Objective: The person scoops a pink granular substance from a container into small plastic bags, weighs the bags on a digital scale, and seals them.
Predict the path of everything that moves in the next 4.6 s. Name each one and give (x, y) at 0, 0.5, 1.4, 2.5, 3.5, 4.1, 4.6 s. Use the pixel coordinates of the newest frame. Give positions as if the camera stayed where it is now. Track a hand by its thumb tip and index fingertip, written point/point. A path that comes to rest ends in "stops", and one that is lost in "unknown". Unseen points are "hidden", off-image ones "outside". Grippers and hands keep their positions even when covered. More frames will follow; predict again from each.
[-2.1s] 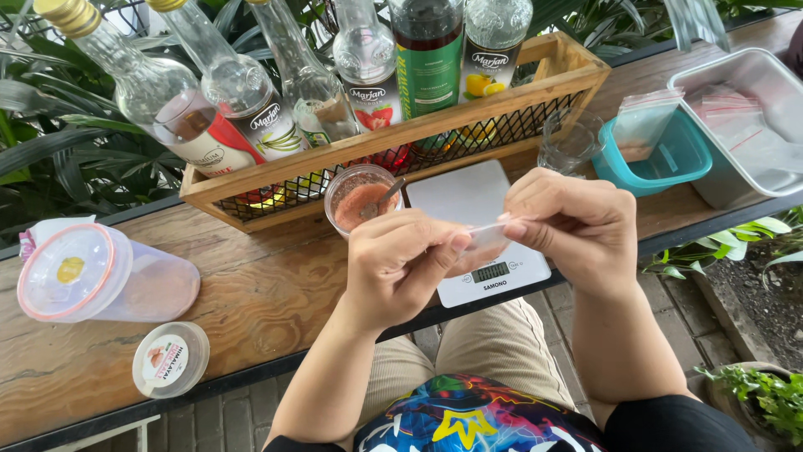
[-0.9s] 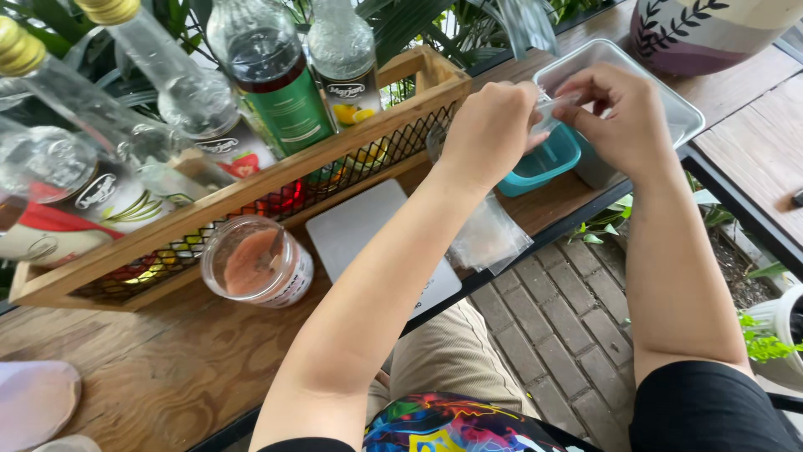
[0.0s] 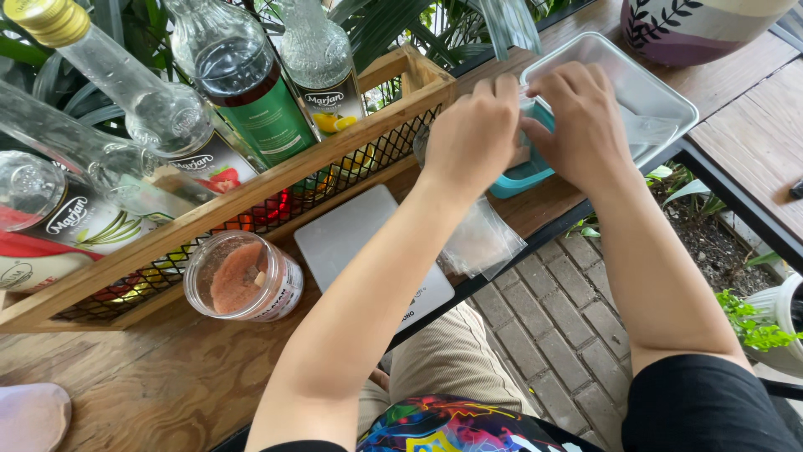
small clear zip bag: hidden (463, 232) (463, 232) (371, 284) (321, 342) (315, 377) (198, 375)
left hand: (507, 112)/(502, 99) (317, 343)/(323, 335) (298, 367)/(298, 372) (368, 271)/(377, 285) (342, 380)/(325, 291) (303, 367)/(325, 322) (113, 398)/(207, 325)
right hand: (523, 117)/(533, 95) (478, 258)/(483, 258) (491, 258)/(484, 254) (364, 327)/(365, 316) (310, 350)/(321, 351) (291, 382)/(308, 379) (264, 260)/(265, 217)

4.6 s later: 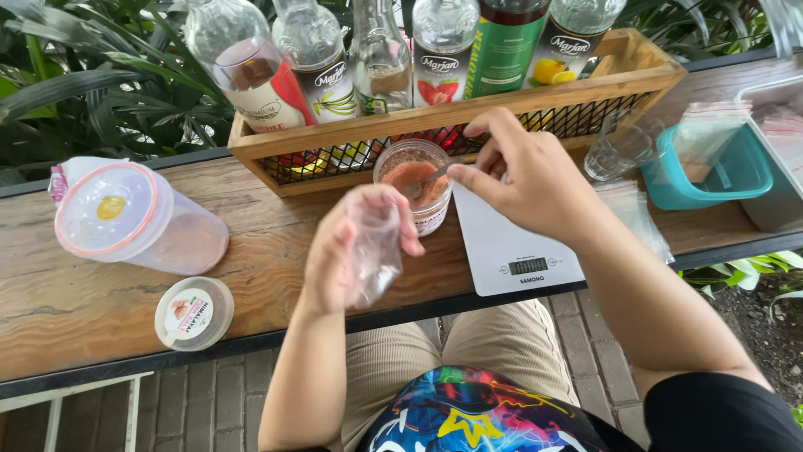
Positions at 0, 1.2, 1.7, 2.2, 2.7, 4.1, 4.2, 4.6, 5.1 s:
small clear zip bag: (374, 249) (372, 237) (367, 235) (365, 158) (368, 156) (335, 170) (331, 165) (351, 174) (350, 175)
small metal spoon: (433, 176) (427, 176) (443, 150) (454, 141) (483, 97) (453, 137) (439, 164) (434, 172) (446, 157)
left hand: (345, 229)/(403, 208) (342, 206)/(395, 189) (336, 206)/(391, 188) (327, 130)/(395, 113) (336, 115)/(395, 112) (282, 139)/(358, 124) (271, 136)/(355, 114) (301, 140)/(379, 120) (299, 139)/(381, 124)
right hand: (460, 173)/(472, 137) (423, 154)/(416, 158) (465, 121)/(452, 119) (475, 115)/(467, 118) (528, 50)/(515, 61) (480, 93)/(474, 103) (440, 138)/(444, 145) (434, 150)/(422, 152) (468, 126)/(455, 123)

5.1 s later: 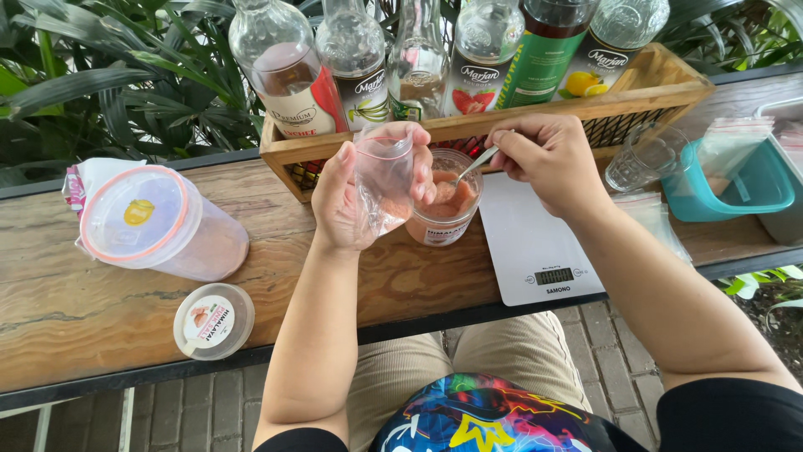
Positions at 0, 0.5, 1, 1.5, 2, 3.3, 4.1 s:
small clear zip bag: (384, 183) (391, 182) (398, 192) (393, 196) (376, 182) (396, 184) (384, 189)
small metal spoon: (473, 166) (506, 111) (425, 122) (433, 117) (461, 155) (459, 87) (480, 151)
left hand: (344, 147)/(423, 133) (361, 145)/(431, 141) (375, 150)/(434, 149) (365, 157)/(432, 148) (343, 146)/(417, 130) (372, 149)/(435, 137) (347, 156)/(429, 130)
right hand: (501, 136)/(487, 133) (550, 64)/(539, 76) (447, 73)/(439, 87) (487, 55)/(473, 80) (481, 118)/(472, 124) (515, 15)/(504, 39) (510, 124)/(500, 128)

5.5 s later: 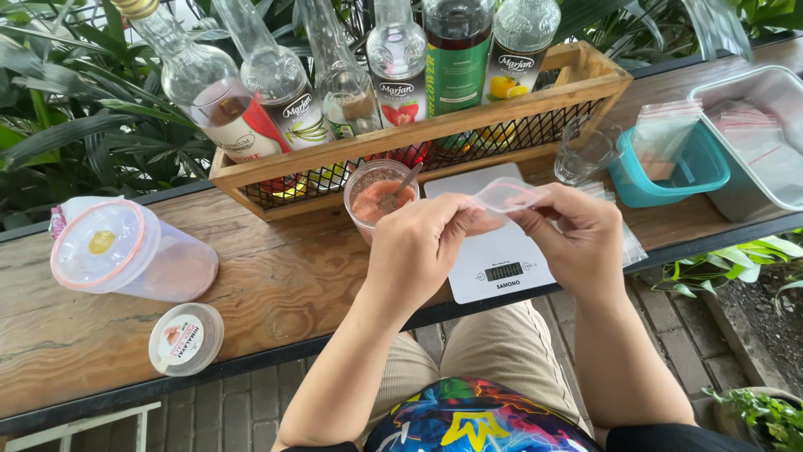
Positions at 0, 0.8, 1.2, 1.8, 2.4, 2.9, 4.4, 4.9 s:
small clear zip bag: (499, 205) (493, 206) (488, 203) (488, 203) (488, 203) (499, 207) (474, 272) (470, 288)
left hand: (477, 204)/(474, 210) (480, 214)/(461, 186) (440, 276)/(436, 264) (414, 303)/(416, 299) (411, 301)/(413, 299) (435, 289)/(437, 283) (456, 271)/(458, 283) (453, 288)/(451, 298)
right hand: (504, 202)/(511, 208) (506, 200)/(514, 194) (544, 220)/(551, 226) (551, 246)/(555, 266) (498, 177)/(496, 159) (515, 196)/(519, 195) (462, 276)/(462, 275) (483, 282)/(490, 288)

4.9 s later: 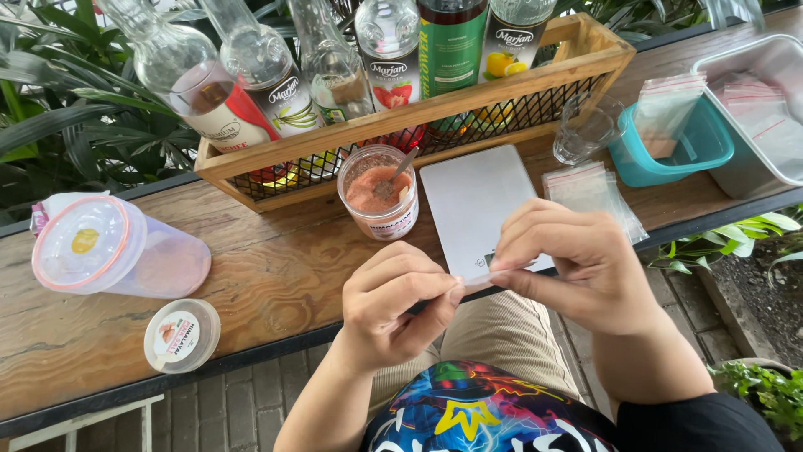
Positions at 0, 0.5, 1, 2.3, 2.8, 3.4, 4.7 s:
small clear zip bag: (477, 280) (516, 253) (722, 142) (660, 121) stops
left hand: (459, 281)/(458, 291) (483, 263)/(482, 268) (701, 148)/(687, 159) (498, 290)/(522, 275) (307, 381)/(311, 370) (427, 354)/(418, 351) (253, 298)/(234, 296)
right hand: (490, 274)/(497, 280) (525, 290)/(519, 231) (718, 148)/(735, 138) (540, 286)/(506, 243) (398, 361)/(343, 317) (504, 414)/(417, 355) (437, 266)/(477, 175)

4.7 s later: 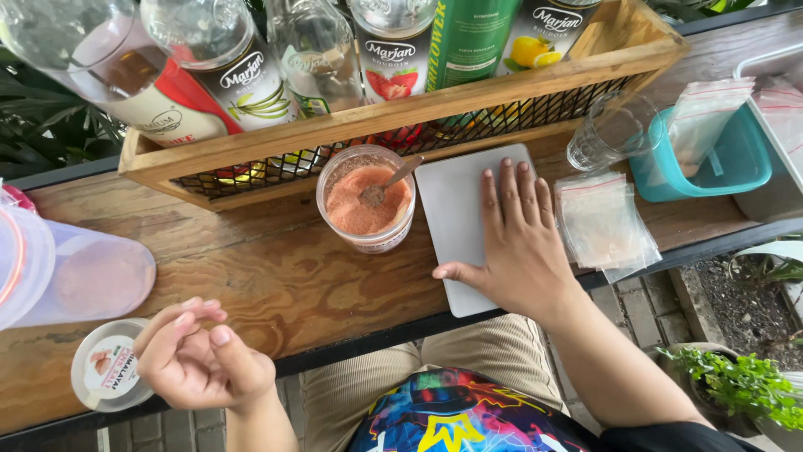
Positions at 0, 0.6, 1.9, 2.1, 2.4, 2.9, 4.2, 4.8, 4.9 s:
left hand: (211, 330)/(185, 327) (219, 332)/(201, 323) (270, 418)/(249, 402) (352, 373)/(343, 356) (440, 357)/(440, 321) (276, 321)/(284, 313) (269, 321)/(275, 313) stops
right hand: (435, 280)/(485, 175) (433, 342)/(473, 234) (312, 371)/(330, 364) (394, 386)/(392, 370) (536, 354)/(536, 348) (594, 285)/(592, 282) (522, 319)/(503, 304) (587, 282)/(594, 273) (585, 282)/(591, 273)

